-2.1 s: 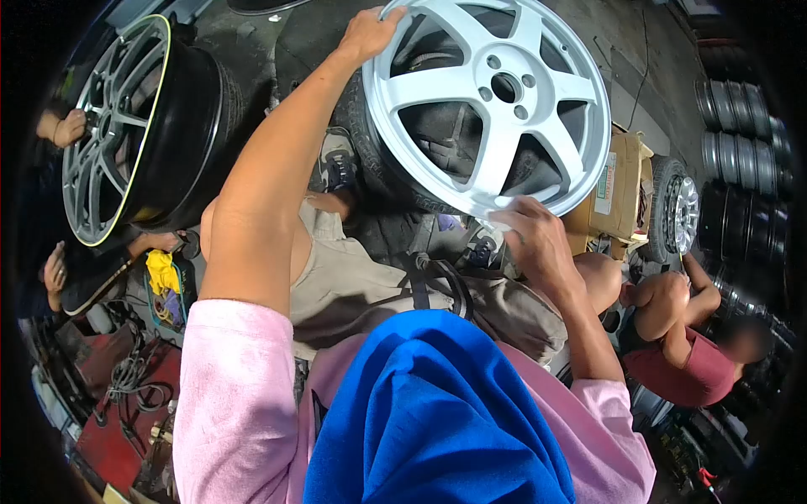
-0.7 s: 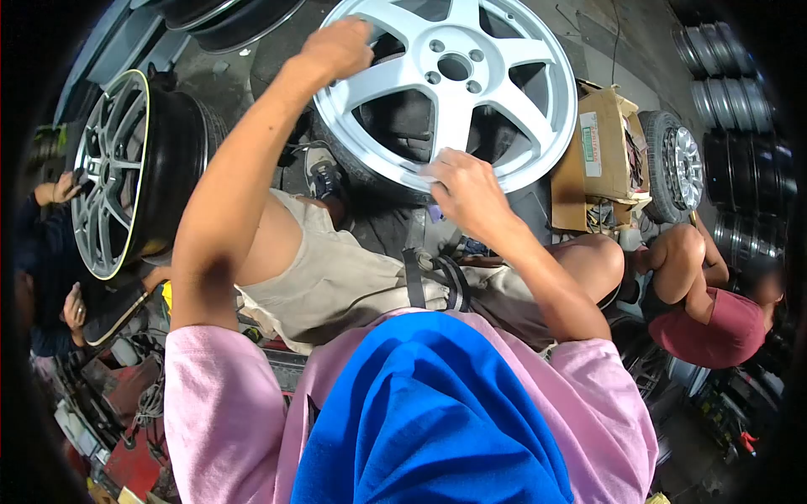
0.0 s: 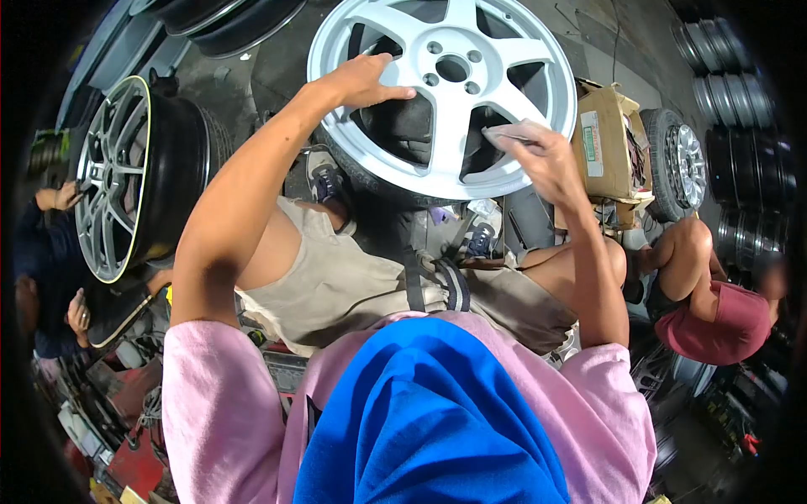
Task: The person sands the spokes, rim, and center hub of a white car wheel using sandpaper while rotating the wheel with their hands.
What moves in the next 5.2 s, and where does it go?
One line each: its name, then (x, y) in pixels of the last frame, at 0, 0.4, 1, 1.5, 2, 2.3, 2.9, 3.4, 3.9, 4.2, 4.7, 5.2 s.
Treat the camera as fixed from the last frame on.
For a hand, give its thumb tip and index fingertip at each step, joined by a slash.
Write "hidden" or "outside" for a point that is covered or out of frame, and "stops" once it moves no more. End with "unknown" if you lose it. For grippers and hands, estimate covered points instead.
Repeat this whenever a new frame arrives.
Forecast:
piece of sandpaper: (497, 134) (475, 180) (457, 111) (429, 157) (446, 129) (443, 146) (561, 164) (585, 90) (584, 116) (580, 103) (585, 78) (520, 90)
left hand: (408, 96)/(384, 61) (422, 97)/(380, 60) (424, 98)/(382, 63) (421, 64)/(384, 97) (415, 58)/(378, 90) (412, 57)/(378, 86) (419, 95)/(391, 91) (451, 115)/(423, 122) (407, 41)/(381, 39) (403, 50)/(369, 43) (398, 84)/(380, 51) (356, 93)/(328, 62)
right hand: (504, 142)/(493, 132) (485, 200)/(458, 176) (463, 132)/(453, 111) (444, 182)/(430, 165) (450, 158)/(442, 132) (452, 170)/(448, 148) (570, 151)/(554, 149) (583, 84)/(583, 94) (574, 110)/(577, 118) (579, 97)/(579, 106) (585, 76)/(580, 81) (518, 90)/(511, 78)

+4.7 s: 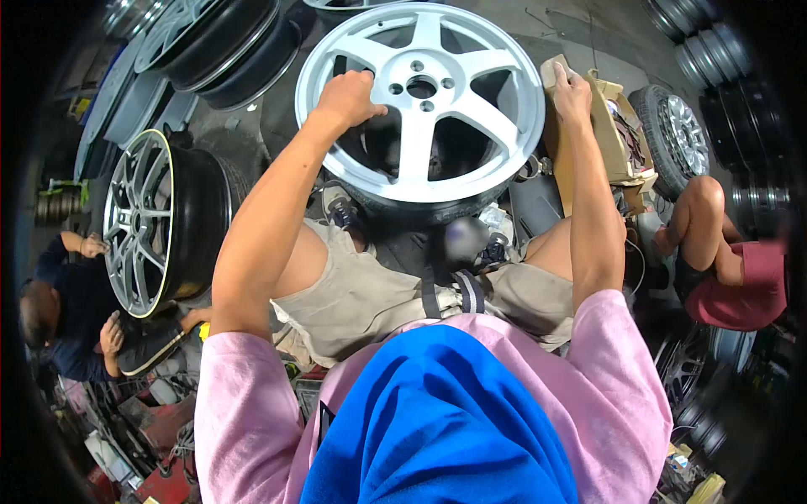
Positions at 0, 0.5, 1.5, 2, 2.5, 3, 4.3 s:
piece of sandpaper: (554, 69) (490, 94) (349, 152) (329, 135) (357, 160) (362, 138) (402, 182)
left hand: (385, 112)/(365, 85) (350, 125)/(322, 102) (323, 72)/(303, 72) (324, 70)/(303, 72) (322, 69)/(308, 72) (307, 71)/(301, 83) (314, 74)/(303, 68)
right hand: (553, 67)/(551, 74) (487, 94)/(479, 85) (354, 157)/(349, 157) (332, 141)/(330, 140) (364, 166)/(363, 166) (359, 147)/(356, 143) (412, 189)/(400, 184)

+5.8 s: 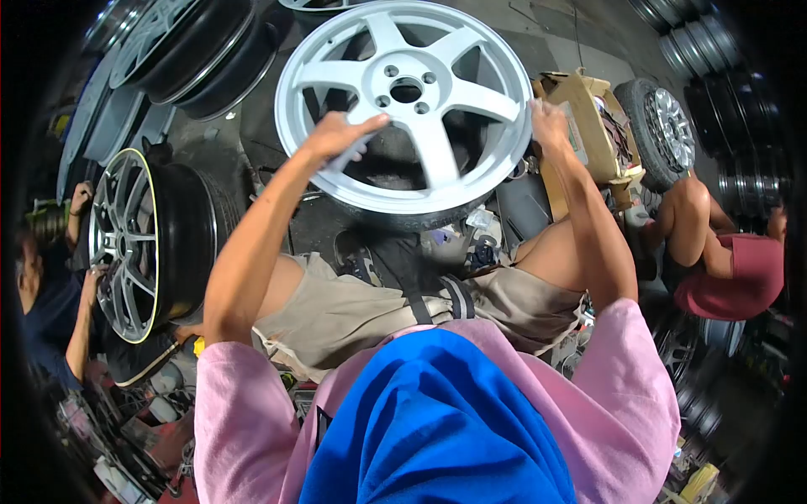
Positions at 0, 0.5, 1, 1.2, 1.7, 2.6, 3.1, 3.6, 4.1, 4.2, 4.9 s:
piece of sandpaper: (535, 108) (533, 154) (535, 94) (536, 88) (377, 201) (352, 182) (324, 128) (358, 113) (362, 115) (400, 126) (503, 90)
left hand: (390, 120)/(367, 134) (353, 54)/(339, 51) (370, 128)/(338, 110) (348, 140)/(328, 121) (301, 64)/(293, 61) (302, 85)/(290, 84) (301, 81)/(292, 83) (300, 78)/(289, 83) (311, 70)/(298, 57) (337, 73)/(319, 50) (432, 135)/(409, 120)
right hand: (530, 101)/(529, 108) (529, 127)/(524, 136) (532, 89)/(535, 98) (532, 91)/(536, 92) (389, 210)/(375, 201) (360, 187)/(355, 185) (336, 141)/(319, 134) (367, 133)/(357, 123) (368, 132)/(360, 119) (408, 139)/(398, 127) (509, 85)/(505, 83)

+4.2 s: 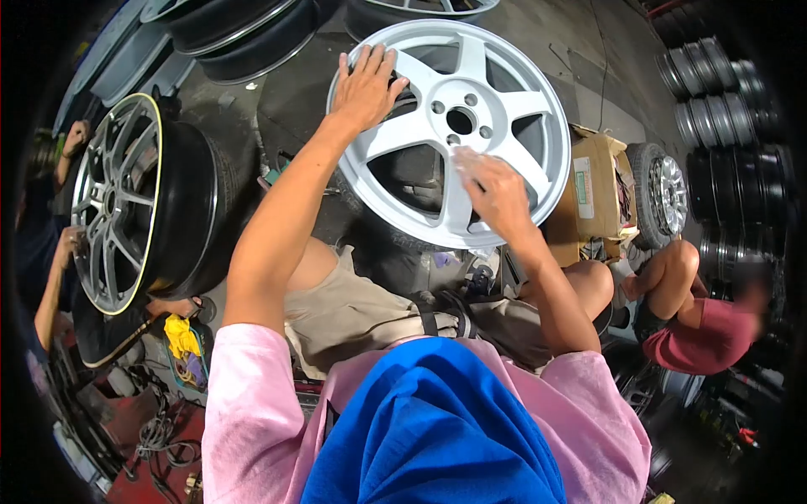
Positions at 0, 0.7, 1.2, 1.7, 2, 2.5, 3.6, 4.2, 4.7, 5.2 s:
piece of sandpaper: (462, 157) (557, 148) (588, 163) (520, 119) (496, 90) (497, 93) (429, 104) (448, 93) (433, 106) (455, 107)
left hand: (403, 80)/(390, 50) (484, 172)/(463, 150) (374, 46)/(359, 38) (368, 53)/(345, 66) stops
right hand: (466, 172)/(459, 158) (564, 146)/(559, 141) (590, 161)/(586, 160) (512, 133)/(512, 120) (496, 108)/(493, 95) (497, 109)/(492, 95) (428, 110)/(430, 102) (441, 95)/(444, 94) (439, 103)/(444, 109) (459, 120)/(454, 108)

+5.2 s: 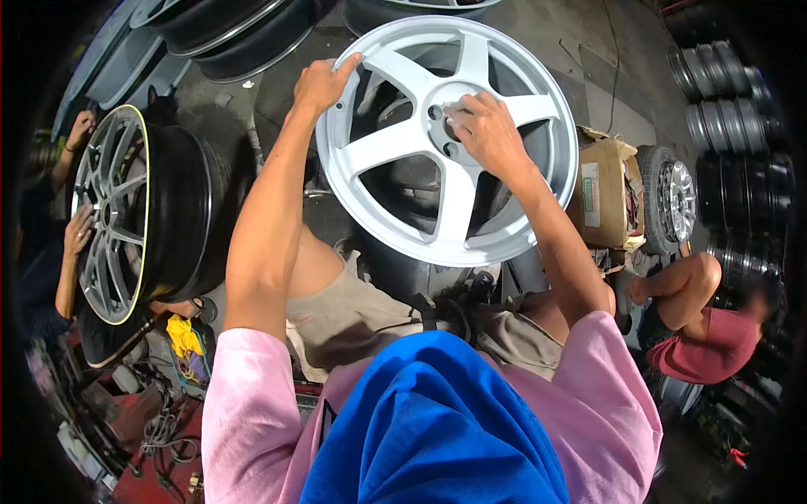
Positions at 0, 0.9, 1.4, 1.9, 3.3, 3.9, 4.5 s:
white six-spoke car wheel: (459, 123) (459, 125) (459, 127) (459, 127) (518, 191) (518, 189) (516, 182)
piece of sandpaper: (453, 115) (463, 125) (473, 152) (598, 144) (535, 188) (520, 188) (475, 187)
left hand: (359, 60)/(342, 69) (361, 57)/(343, 67) (362, 57)/(344, 67) (368, 57)/(337, 54) (502, 83)/(467, 67) (510, 59)/(484, 48) (509, 89)/(487, 51)
right hand: (457, 128)/(452, 115) (474, 135)/(461, 121) (472, 160)/(485, 159) (598, 139)/(601, 137) (534, 208)/(534, 185) (528, 212)/(522, 191) (475, 192)/(475, 191)

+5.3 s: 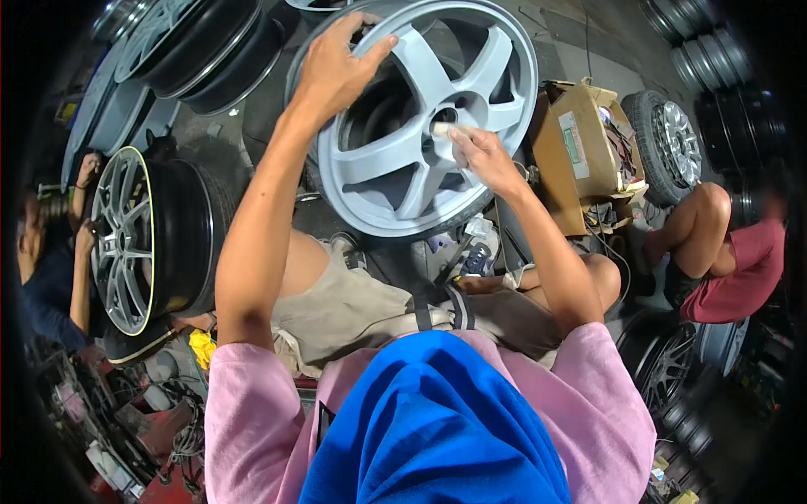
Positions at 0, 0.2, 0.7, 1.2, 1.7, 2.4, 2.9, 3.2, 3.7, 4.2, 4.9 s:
piece of sandpaper: (443, 130) (441, 120) (447, 115) (444, 114) (475, 123) (463, 107) (474, 126) (464, 137) (483, 138) (455, 164) (439, 124)
left hand: (394, 40)/(375, 22) (394, 42)/(374, 22) (397, 44)/(380, 28) (396, 40)/(379, 25) (401, 22)/(396, 8) (425, 177)/(419, 135) (454, 223)/(444, 201) (444, 199)/(432, 180) (449, 193)/(437, 176) (420, 212)/(418, 192) (458, 226)/(446, 211)
right hand: (450, 135)/(437, 137) (431, 124)/(439, 126) (441, 111)/(431, 120) (426, 123)/(431, 123) (481, 137)/(478, 119) (459, 110)/(454, 123) (487, 120)/(473, 128) (474, 152)/(466, 136) (489, 142)/(481, 134) (462, 174)/(454, 161) (441, 128)/(433, 144)

